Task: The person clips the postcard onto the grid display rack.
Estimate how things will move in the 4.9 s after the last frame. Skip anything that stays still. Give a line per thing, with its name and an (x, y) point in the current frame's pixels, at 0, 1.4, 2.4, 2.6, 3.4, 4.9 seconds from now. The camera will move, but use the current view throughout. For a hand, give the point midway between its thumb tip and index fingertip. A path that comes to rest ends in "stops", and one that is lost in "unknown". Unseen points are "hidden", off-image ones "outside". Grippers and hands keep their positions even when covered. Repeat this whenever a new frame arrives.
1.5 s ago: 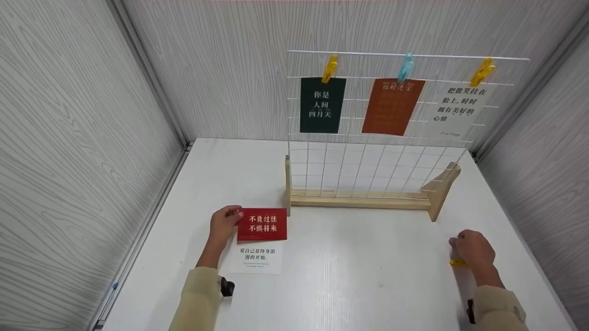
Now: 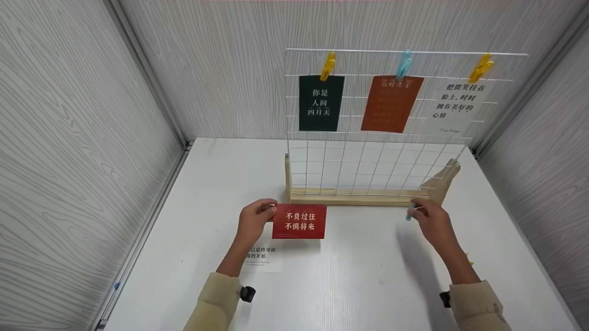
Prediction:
red postcard: (299, 222) (329, 193) (334, 169) (334, 167) (332, 162) (331, 161)
light blue clothespin: (410, 212) (364, 180) (352, 163) (350, 158) (343, 146) (338, 142)
left hand: (274, 200) (301, 175) (307, 153) (307, 150) (305, 144) (306, 144)
right hand: (406, 200) (361, 173) (350, 154) (349, 148) (341, 138) (335, 134)

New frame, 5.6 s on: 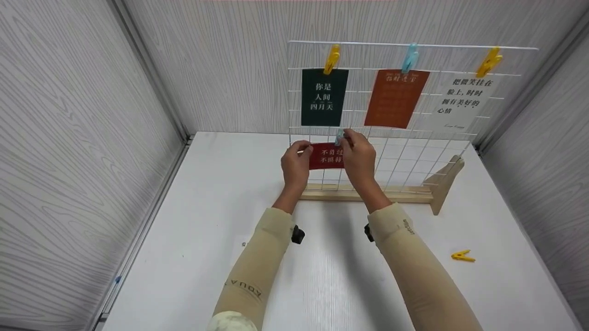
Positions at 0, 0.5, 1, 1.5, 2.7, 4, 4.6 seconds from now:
left hand: (307, 140) (306, 140) (306, 141) (303, 145) (276, 198) (240, 230) (240, 235)
right hand: (337, 129) (346, 142) (362, 158) (372, 166) (410, 205) (450, 239) (459, 249)

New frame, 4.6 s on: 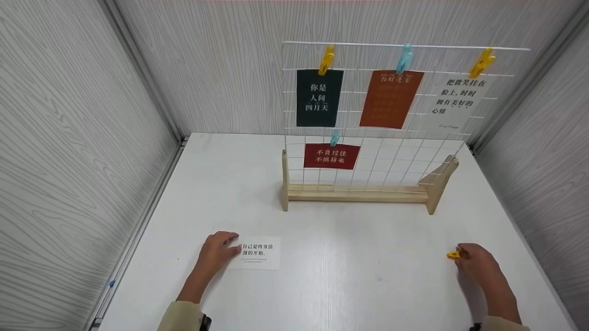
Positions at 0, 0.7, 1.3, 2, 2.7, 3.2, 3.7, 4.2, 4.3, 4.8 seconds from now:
white postcard: (255, 253) (255, 252) (257, 250) (259, 247) (264, 243) (268, 244) (276, 240) (284, 238) (285, 238) (290, 240)
yellow clothespin: (456, 255) (455, 255) (454, 253) (453, 252) (443, 237) (434, 233) (431, 232) (427, 232) stops
left hand: (235, 237) (236, 237) (238, 238) (239, 237) (241, 233) (242, 230) (249, 231) (256, 231) (257, 230) (262, 229)
right hand: (454, 249) (454, 251) (453, 251) (451, 249) (438, 233) (434, 224) (431, 223) (426, 223) (425, 223) (421, 223)

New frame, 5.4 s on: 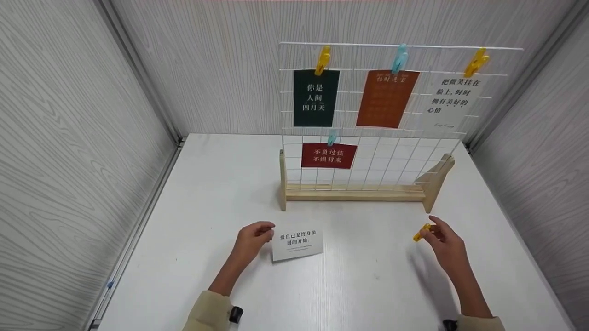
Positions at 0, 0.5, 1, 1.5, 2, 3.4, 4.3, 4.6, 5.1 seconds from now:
white postcard: (297, 242) (305, 241) (317, 232) (334, 225) (348, 217) (375, 183) (387, 169) (388, 165) (391, 162)
yellow clothespin: (422, 233) (423, 232) (420, 224) (419, 218) (418, 214) (409, 177) (412, 157) (411, 152) (411, 145)
left hand: (270, 224) (278, 223) (292, 217) (310, 208) (324, 200) (350, 166) (362, 153) (364, 149) (366, 145)
right hand: (420, 218) (420, 219) (418, 214) (415, 208) (414, 204) (407, 168) (411, 150) (410, 144) (411, 137)

